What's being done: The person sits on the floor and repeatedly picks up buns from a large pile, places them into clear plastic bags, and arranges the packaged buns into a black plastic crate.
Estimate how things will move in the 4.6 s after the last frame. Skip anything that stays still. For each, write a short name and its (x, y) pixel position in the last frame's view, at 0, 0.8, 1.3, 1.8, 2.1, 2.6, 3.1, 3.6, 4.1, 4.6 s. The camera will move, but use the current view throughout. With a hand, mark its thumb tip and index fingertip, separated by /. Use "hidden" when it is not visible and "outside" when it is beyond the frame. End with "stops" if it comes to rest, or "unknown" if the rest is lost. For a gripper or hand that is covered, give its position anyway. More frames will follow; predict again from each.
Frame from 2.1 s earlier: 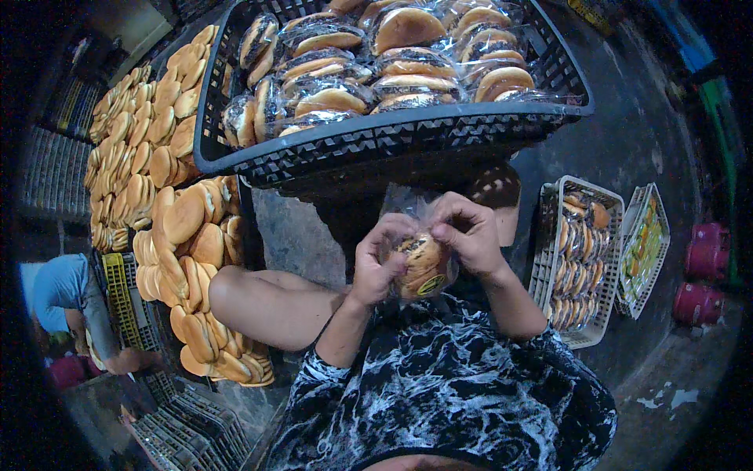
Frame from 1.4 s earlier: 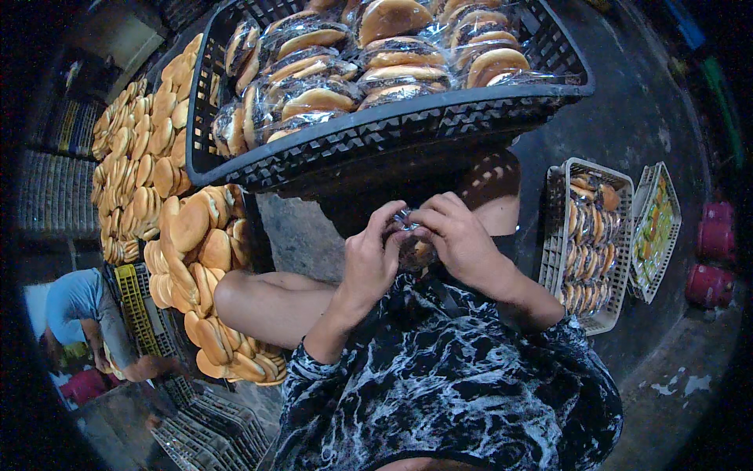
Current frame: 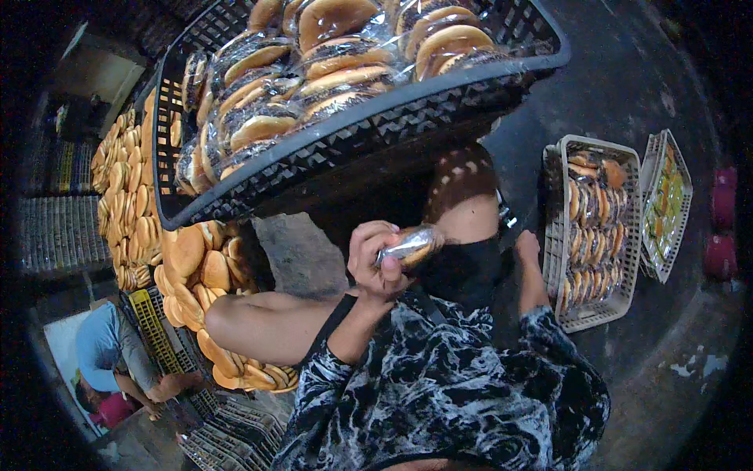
bagged bun: (412, 247) (380, 178) (255, 16) (231, 41) stops
bagged bun: (337, 20) (337, 20) (337, 20) (337, 20) (328, 21) (357, 50) (418, 251) (379, 283) (392, 296) (379, 283)
left hand: (393, 256)/(392, 237) (332, 175)/(338, 162) outside (202, 42)/(201, 32) (332, 26)/outside (331, 111)/(309, 33) (390, 275)/(372, 216) (375, 264)/(371, 245) (374, 253)/(359, 242) (375, 248)/(381, 249)
right hand: (514, 239)/(521, 239) (365, 189)/(364, 151) (418, 25)/(441, 21) (414, 28)/(436, 29) (411, 28)/(431, 29) (459, 75)/(419, 55) (448, 224)/(451, 235) (389, 232)/(387, 229) (373, 240)/(373, 233) (386, 266)/(386, 249)

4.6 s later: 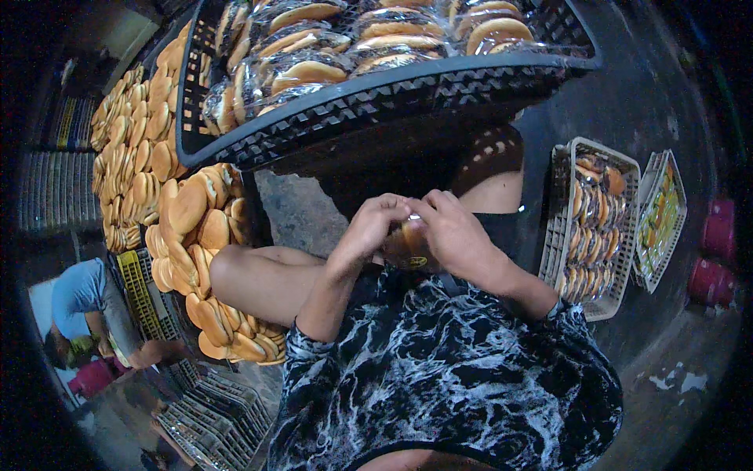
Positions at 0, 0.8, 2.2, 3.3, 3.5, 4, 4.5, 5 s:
bagged bun: (408, 241) (468, 198) outside outside stops
bagged bun: outside outside hidden (460, 131) (465, 210) (445, 226) (436, 233) (409, 226)
left hand: (406, 207)/(410, 210) (441, 178)/(439, 174) outside (398, 210)/(381, 104) (462, 235)/(434, 169) (432, 207)/(420, 161) (426, 192)/(421, 192) (399, 202)/(393, 183)
right hand: (418, 225)/(419, 208) (509, 199)/(514, 200) (477, 4)/(496, 13) (493, 179)/(483, 124) (500, 184)/(493, 179) (457, 190)/(438, 199) (434, 202)/(425, 183) (418, 195)/(410, 180)

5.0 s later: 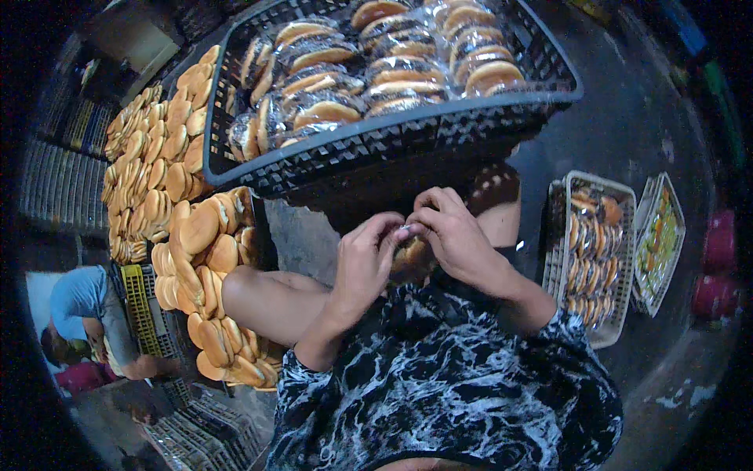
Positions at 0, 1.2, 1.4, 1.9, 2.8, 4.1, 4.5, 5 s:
bagged bun: (411, 256) (442, 246) (442, 240) (438, 220) (391, 15) (371, 16) stops
bagged bun: (394, 32) (394, 32) (394, 32) (394, 32) (394, 32) (410, 258) (411, 265) (414, 254)
left hand: (402, 231)/(397, 215) (427, 224)/(426, 223) (429, 217)/(429, 215) (439, 217)/(432, 199) (387, 16)/outside (403, 251)/(398, 220) (394, 233)/(395, 233) (406, 230)/(398, 211)
right hand: (419, 225)/(412, 211) (518, 250)/(523, 250) (526, 257)/(530, 258) (442, 190)/(431, 173) (421, 76)/(442, 75) (410, 228)/(401, 234) (400, 227)/(396, 221) (413, 220)/(411, 213)

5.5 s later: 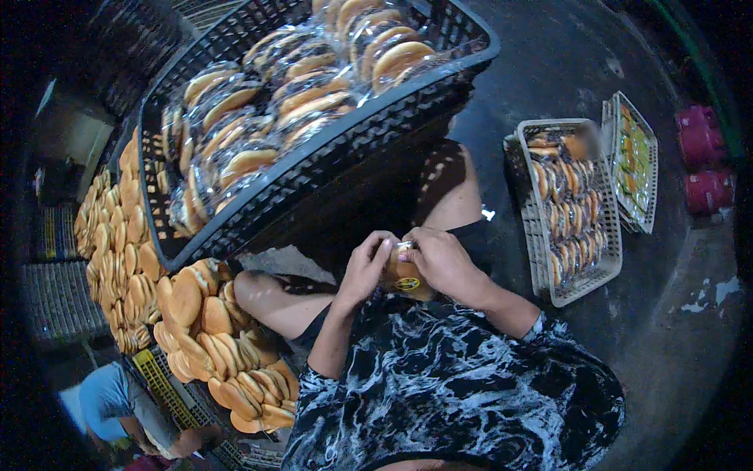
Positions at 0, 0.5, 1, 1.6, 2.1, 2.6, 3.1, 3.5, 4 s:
bagged bun: (406, 270) (427, 229) (400, 221) (379, 212) (269, 50) stops
bagged bun: (424, 68) (424, 68) (424, 68) (424, 68) (424, 68) (481, 122) (415, 257) (394, 279) (391, 277)
left hand: (393, 240)/(396, 241) (404, 203)/(404, 202) (383, 211)/(379, 203) (355, 211)/(334, 186) (377, 23)/(356, 6) (429, 155)/(433, 131) (406, 273)/(374, 216) (387, 265)/(377, 231) (379, 248)/(375, 244)
right hand: (406, 258)/(407, 235) (478, 202)/(485, 199) (490, 206)/(486, 207) (358, 179)/(353, 168) (440, 206)/(422, 202) (534, 163)/(466, 148) (450, 218)/(445, 223) (401, 236)/(396, 240) (386, 244)/(384, 240)

